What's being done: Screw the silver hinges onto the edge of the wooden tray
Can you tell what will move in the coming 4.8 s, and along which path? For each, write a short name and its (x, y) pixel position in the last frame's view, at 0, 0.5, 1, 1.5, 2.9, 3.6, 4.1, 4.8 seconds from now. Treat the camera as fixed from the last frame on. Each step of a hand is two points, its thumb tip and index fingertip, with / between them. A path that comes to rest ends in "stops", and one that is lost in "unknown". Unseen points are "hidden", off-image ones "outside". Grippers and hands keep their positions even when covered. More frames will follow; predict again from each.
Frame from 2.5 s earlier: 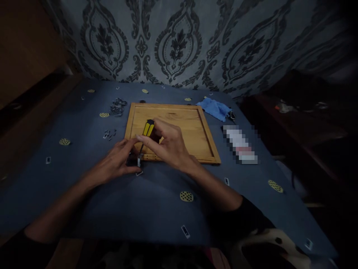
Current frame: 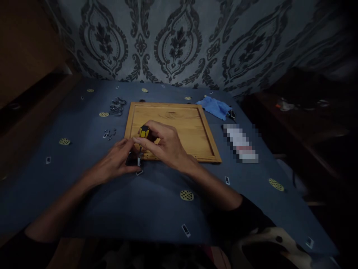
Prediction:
yellow and black screwdriver: (143, 135) (143, 138) (149, 128) (146, 133) (144, 137) (149, 131) (145, 135) (139, 135)
left hand: (140, 165)/(139, 151) (140, 165)/(140, 146) (141, 166)/(143, 142) (142, 165)/(141, 145) stops
right hand: (132, 135)/(145, 142) (131, 140)/(146, 143) (136, 128)/(155, 134) (134, 132)/(153, 139) (132, 139)/(145, 143) (134, 130)/(154, 138) (132, 133)/(151, 141) (133, 140)/(148, 140)

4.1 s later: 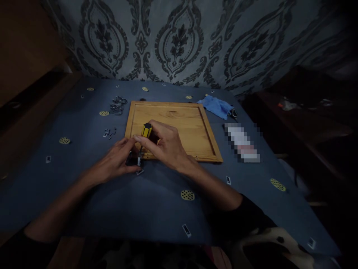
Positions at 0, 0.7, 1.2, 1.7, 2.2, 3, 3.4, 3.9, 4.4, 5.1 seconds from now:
yellow and black screwdriver: (146, 134) (140, 134) (140, 135) (142, 137) (150, 129) (143, 134) (141, 136) (141, 138) (140, 140) (145, 133)
right hand: (132, 132)/(152, 140) (134, 139)/(149, 139) (132, 138)/(147, 141) (129, 137)/(149, 144) (137, 130)/(153, 141) (134, 135)/(150, 142) (132, 141)/(140, 142) (130, 139)/(149, 144) (129, 140)/(144, 146) (133, 132)/(151, 140)

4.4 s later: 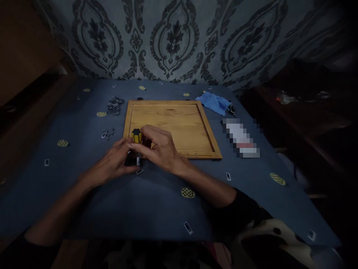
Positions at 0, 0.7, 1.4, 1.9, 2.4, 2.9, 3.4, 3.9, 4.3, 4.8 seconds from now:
yellow and black screwdriver: (137, 140) (142, 133) (139, 136) (139, 136) (140, 135) (143, 131) (139, 136) stops
left hand: (139, 164)/(136, 153) (139, 165)/(140, 148) (139, 164)/(136, 151) (139, 165)/(137, 151) (139, 164)/(138, 149) (139, 164)/(139, 146) (139, 164)/(137, 150) stops
right hand: (126, 140)/(142, 146) (129, 132)/(149, 140) (128, 137)/(146, 142) (128, 140)/(143, 144) (130, 135)/(146, 142) (131, 132)/(148, 138) (129, 139)/(145, 142) (131, 142)/(138, 145) (129, 140)/(145, 145) (129, 140)/(144, 145)

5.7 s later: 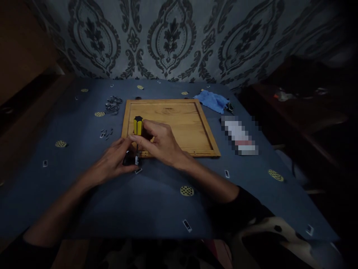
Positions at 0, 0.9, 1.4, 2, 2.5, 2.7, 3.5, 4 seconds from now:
left hand: (138, 163)/(138, 146) (138, 164)/(134, 153) (138, 164)/(133, 154) (139, 164)/(135, 152) (138, 164)/(135, 152) (138, 164)/(138, 147) (140, 164)/(137, 150) (130, 166)/(133, 145)

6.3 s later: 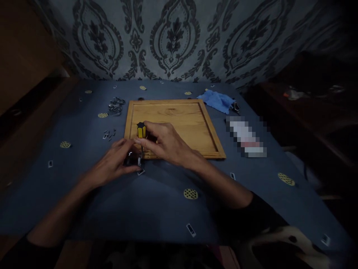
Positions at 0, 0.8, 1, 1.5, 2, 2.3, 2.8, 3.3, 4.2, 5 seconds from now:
right hand: (132, 136)/(150, 141) (131, 137)/(145, 142) (131, 138)/(146, 143) (130, 141)/(145, 145) (127, 141)/(145, 145) (127, 142)/(143, 145) (126, 141)/(145, 144) (127, 141)/(143, 145) (131, 132)/(147, 139) (131, 137)/(148, 141)

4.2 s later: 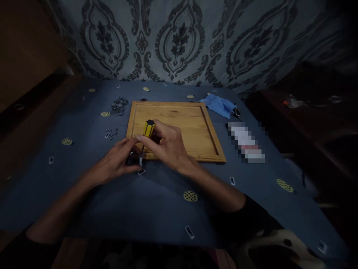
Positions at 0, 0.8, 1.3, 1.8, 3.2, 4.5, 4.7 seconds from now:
yellow and black screwdriver: (148, 132) (146, 134) (147, 133) (147, 134) (141, 140) (131, 136) (131, 136)
left hand: (141, 165)/(144, 147) (141, 164)/(141, 144) (132, 159)/(132, 144) (133, 166)/(137, 143) (134, 165)/(138, 141) (134, 163)/(134, 150) (134, 163)/(134, 152)
right hand: (135, 132)/(151, 139) (135, 136)/(151, 141) (136, 134)/(153, 141) (135, 135)/(151, 140) (128, 141)/(144, 147) (118, 139)/(130, 144) (117, 139)/(129, 143)

